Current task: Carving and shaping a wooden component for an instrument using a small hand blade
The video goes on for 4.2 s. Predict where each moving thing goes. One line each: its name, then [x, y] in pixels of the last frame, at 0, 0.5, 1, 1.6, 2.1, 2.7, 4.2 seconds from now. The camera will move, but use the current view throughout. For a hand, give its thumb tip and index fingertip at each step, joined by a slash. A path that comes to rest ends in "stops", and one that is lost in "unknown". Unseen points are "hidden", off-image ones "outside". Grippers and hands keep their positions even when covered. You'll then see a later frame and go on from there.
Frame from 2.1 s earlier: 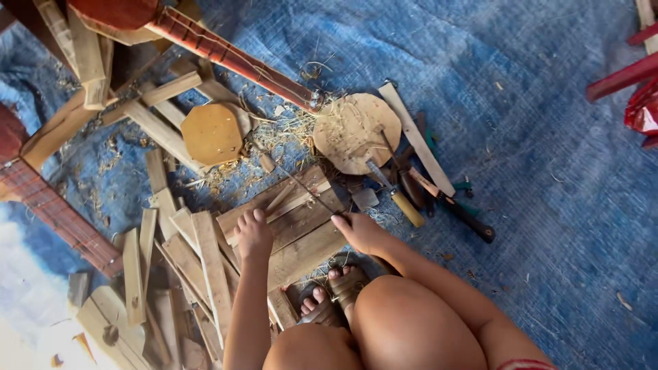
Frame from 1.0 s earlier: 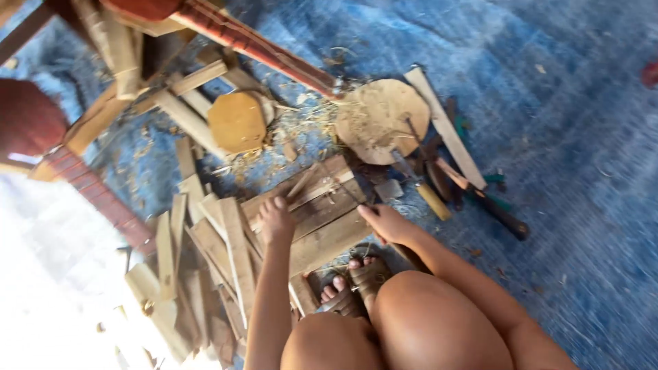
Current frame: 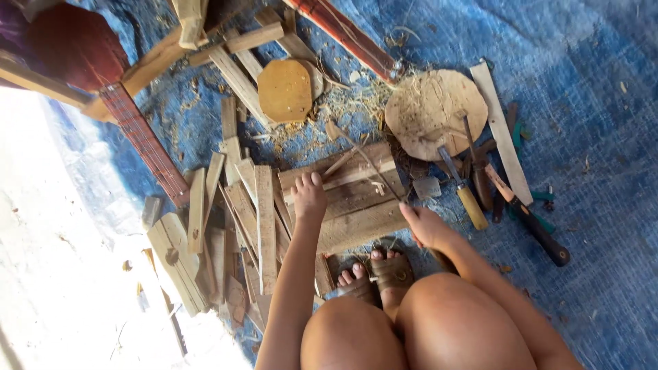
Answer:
curved hooked knife with wooden handle: [389, 187] [394, 175] [387, 192] [386, 185] [391, 174] [382, 192] [381, 191]
right hand: [404, 206]/[407, 228] [406, 197]/[407, 218] [401, 200]/[399, 231] [397, 199]/[406, 227] [402, 190]/[401, 215] [396, 199]/[393, 231] [393, 205]/[395, 233]

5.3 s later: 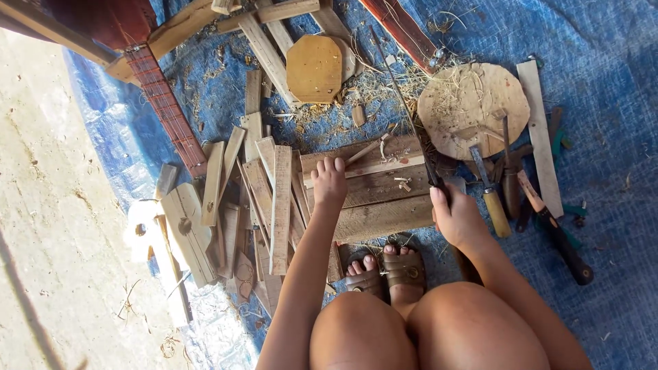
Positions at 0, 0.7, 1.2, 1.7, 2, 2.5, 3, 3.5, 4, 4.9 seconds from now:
curved hooked knife with wooden handle: [428, 164] [420, 171] [411, 184] [410, 181] [409, 181] [411, 179] [412, 182] stops
right hand: [433, 189]/[433, 197] [426, 189]/[423, 216] [423, 196]/[418, 228] [416, 198]/[419, 214] [417, 199]/[420, 221] [421, 201]/[422, 224] [424, 202]/[423, 229] [424, 201]/[424, 217] [425, 199]/[424, 222] [428, 204]/[431, 231]

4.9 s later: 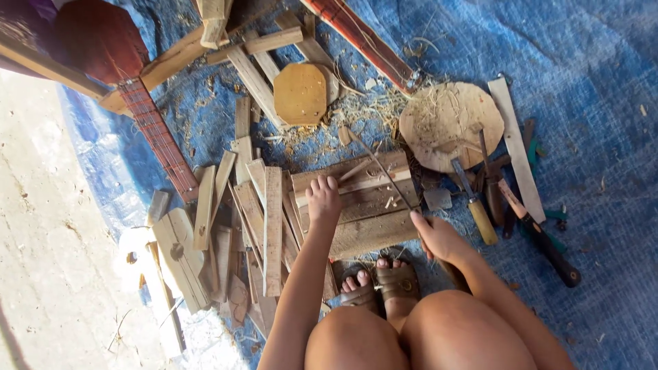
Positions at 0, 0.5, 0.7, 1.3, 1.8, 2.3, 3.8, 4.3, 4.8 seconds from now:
curved hooked knife with wooden handle: [401, 194] [411, 189] [410, 187] [405, 198] [414, 191] [412, 185] [406, 192] [408, 187] [400, 198]

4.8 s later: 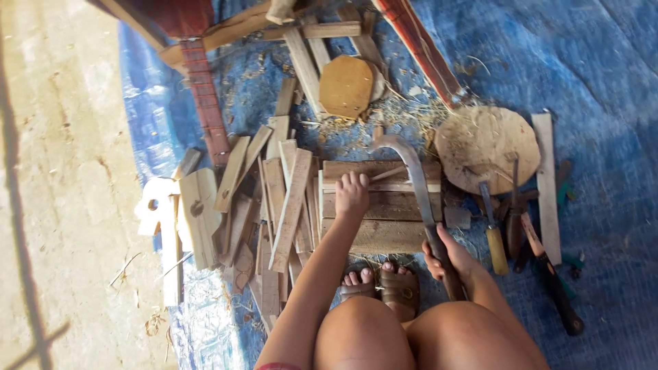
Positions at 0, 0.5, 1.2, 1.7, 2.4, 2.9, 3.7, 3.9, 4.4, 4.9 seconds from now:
curved hooked knife with wooden handle: [425, 209] [439, 197] [440, 203] [443, 205] [429, 210] [439, 202] [428, 214] [443, 208] [435, 210] [428, 220]
right hand: [437, 221]/[424, 252] [444, 221]/[438, 247] [445, 226]/[438, 251] [447, 227]/[440, 252] [433, 230]/[429, 251] [442, 226]/[435, 244] [434, 234]/[437, 259] [443, 229]/[438, 253] [437, 233]/[434, 257] [435, 239]/[433, 259]

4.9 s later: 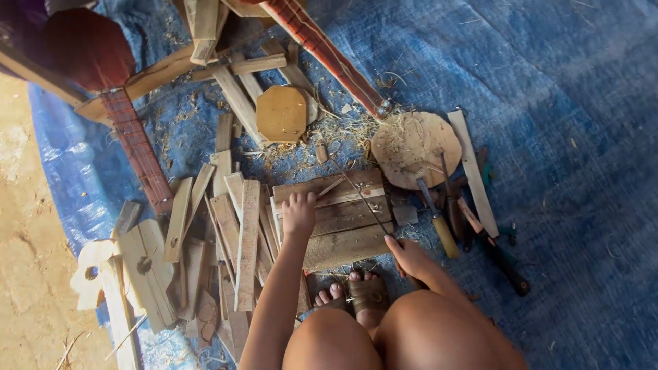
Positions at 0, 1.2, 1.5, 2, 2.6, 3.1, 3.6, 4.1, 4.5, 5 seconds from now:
right hand: [387, 237]/[391, 257] [386, 234]/[395, 258] [388, 236]/[401, 259] [386, 237]/[385, 251] [381, 232]/[381, 249] [381, 235]/[381, 246] [381, 236]/[381, 250] stops

